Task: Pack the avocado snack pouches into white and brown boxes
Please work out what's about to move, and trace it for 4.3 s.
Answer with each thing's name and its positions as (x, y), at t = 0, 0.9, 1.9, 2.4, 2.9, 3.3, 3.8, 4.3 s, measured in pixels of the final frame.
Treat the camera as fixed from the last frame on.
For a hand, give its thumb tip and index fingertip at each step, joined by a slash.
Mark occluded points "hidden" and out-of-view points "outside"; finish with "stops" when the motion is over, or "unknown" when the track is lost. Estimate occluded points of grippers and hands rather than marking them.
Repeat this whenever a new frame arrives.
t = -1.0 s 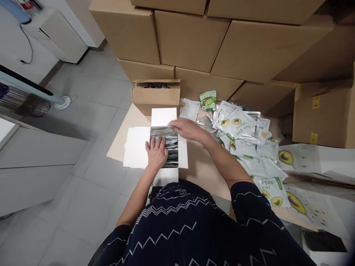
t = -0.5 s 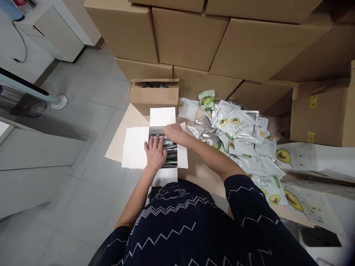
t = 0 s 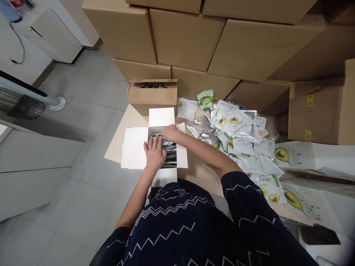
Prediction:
white carton box: (163, 147) (163, 148) (163, 147) (163, 147) (162, 149) (164, 149) (164, 153) (163, 154)
silver foil pouch: (199, 128) (202, 125) (157, 131) (156, 132) (156, 136) hidden hidden hidden
left hand: (162, 148)/(161, 137) (162, 149)/(162, 137) (163, 150)/(164, 138) (163, 150)/(164, 139) (164, 154)/(167, 145) (179, 169)/(180, 157) (148, 176)/(147, 174) (154, 179)/(141, 168)
right hand: (165, 136)/(164, 138) (197, 130)/(197, 125) (164, 131)/(163, 129) (162, 135)/(162, 134) (164, 133)/(164, 133) (179, 129)/(180, 129) (187, 163)/(188, 162) (185, 165)/(178, 157)

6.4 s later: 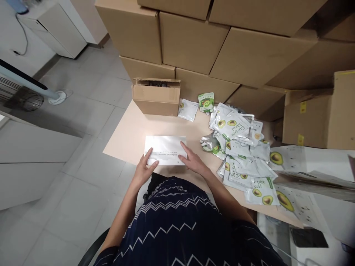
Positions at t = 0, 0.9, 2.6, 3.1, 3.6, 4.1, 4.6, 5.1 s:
white carton box: (165, 151) (152, 114) (150, 117) stops
brown cardboard box: (315, 118) (315, 118) (211, 159) (175, 153) (177, 155) (173, 153) (177, 156) (178, 155)
right hand: (179, 157)/(180, 142) (170, 127)/(169, 117) (267, 125)/(255, 120) (186, 123)/(187, 123) (201, 143)/(200, 139) (194, 136)/(194, 137) (187, 121)/(187, 112) (201, 114)/(200, 112)

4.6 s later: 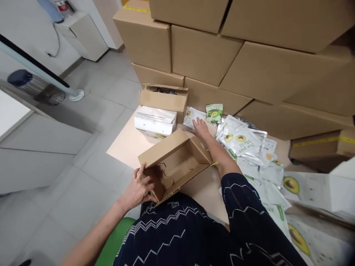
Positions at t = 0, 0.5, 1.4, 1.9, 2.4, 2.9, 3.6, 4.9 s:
brown cardboard box: (176, 167) (177, 167) (190, 163) (186, 163) (186, 164) (182, 158) (185, 162) (187, 161)
small white avocado pouch: (194, 117) (199, 122) (178, 184) (178, 185) (181, 192) (181, 192) (181, 192) hidden
white avocado pouch: (240, 140) (240, 140) (240, 140) (240, 140) (240, 140) (240, 140) (241, 139) (181, 182)
left hand: (156, 196)/(153, 187) (158, 196)/(155, 187) (179, 192)/(196, 194) (177, 193)/(180, 182) (177, 195)/(176, 181) (178, 194)/(173, 186) (177, 195)/(174, 190) (177, 194)/(178, 178)
right hand: (192, 130)/(193, 121) (208, 125)/(207, 123) (195, 176)/(193, 180) (185, 180)/(185, 185) (191, 175)/(192, 165) unknown

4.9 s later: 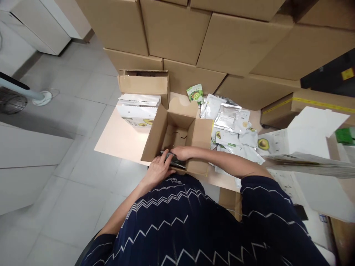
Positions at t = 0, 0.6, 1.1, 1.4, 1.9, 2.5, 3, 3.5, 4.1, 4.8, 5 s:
silver-backed snack pouch: (226, 118) (226, 118) (227, 115) (226, 116) (176, 138) (179, 158) (180, 157) (180, 157) (180, 157) hidden hidden
white pouch with yellow print: (242, 120) (242, 120) (242, 120) (242, 120) (242, 120) (242, 120) (242, 120) (234, 120) (204, 121) (180, 154) (180, 154)
left hand: (173, 170)/(172, 156) (174, 170)/(172, 156) (174, 170)/(173, 157) (174, 170)/(173, 157) (175, 171)/(173, 158) (169, 158)/(174, 147) (171, 156)/(175, 150) (171, 156)/(175, 151) (172, 157)/(175, 153) (170, 157)/(173, 144) (171, 156)/(173, 146)
right hand: (176, 158)/(175, 159) (192, 120)/(188, 121) (216, 128)/(222, 118) (230, 121)/(231, 114) (182, 137)/(181, 138) (176, 154)/(177, 156) (217, 114)/(219, 110) (221, 131)/(225, 121) (214, 119)/(208, 121) (174, 150)/(174, 153) (174, 151)/(173, 153)

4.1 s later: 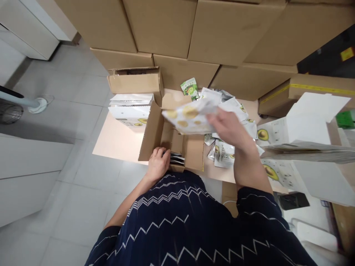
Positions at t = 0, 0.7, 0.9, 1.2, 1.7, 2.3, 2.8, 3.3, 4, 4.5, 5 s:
white pouch with yellow print: (190, 117) (177, 151) (176, 151) (177, 150) (177, 150) (177, 150) hidden hidden hidden hidden hidden
green spouted pouch: hidden hidden hidden hidden hidden (227, 95) (167, 143) (175, 149) (177, 150) hidden hidden
white Super Meal avocado pouch: hidden (210, 100) (210, 100) (210, 100) (210, 100) (210, 100) (210, 100) (210, 100) (210, 100) (209, 103) (238, 76)
left hand: (169, 156)/(172, 151) (167, 155)/(169, 142) (168, 154)/(169, 144) (168, 155)/(170, 145) (168, 155)/(170, 145) (169, 155)/(170, 147) (169, 155)/(170, 148) (168, 155)/(172, 146) stops
right hand: (206, 114)/(201, 116) (171, 148)/(171, 151) (171, 149)/(170, 151) (209, 99)/(206, 101) unknown

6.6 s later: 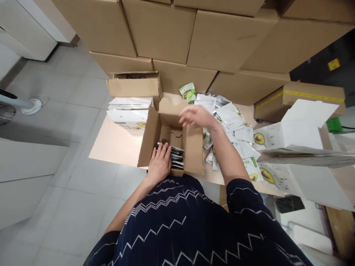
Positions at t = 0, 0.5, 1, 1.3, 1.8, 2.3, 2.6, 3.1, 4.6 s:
white avocado pouch with green label: hidden hidden hidden (214, 123) (213, 124) (223, 94) (209, 88) (169, 142) (175, 148)
right hand: (181, 119)/(178, 117) (203, 122)/(201, 112) (201, 122)/(199, 113) (200, 123)/(198, 114) (201, 123)/(199, 122) (240, 96)/(239, 91) (232, 96)/(224, 85) (170, 139)/(167, 139) (199, 123)/(199, 114)

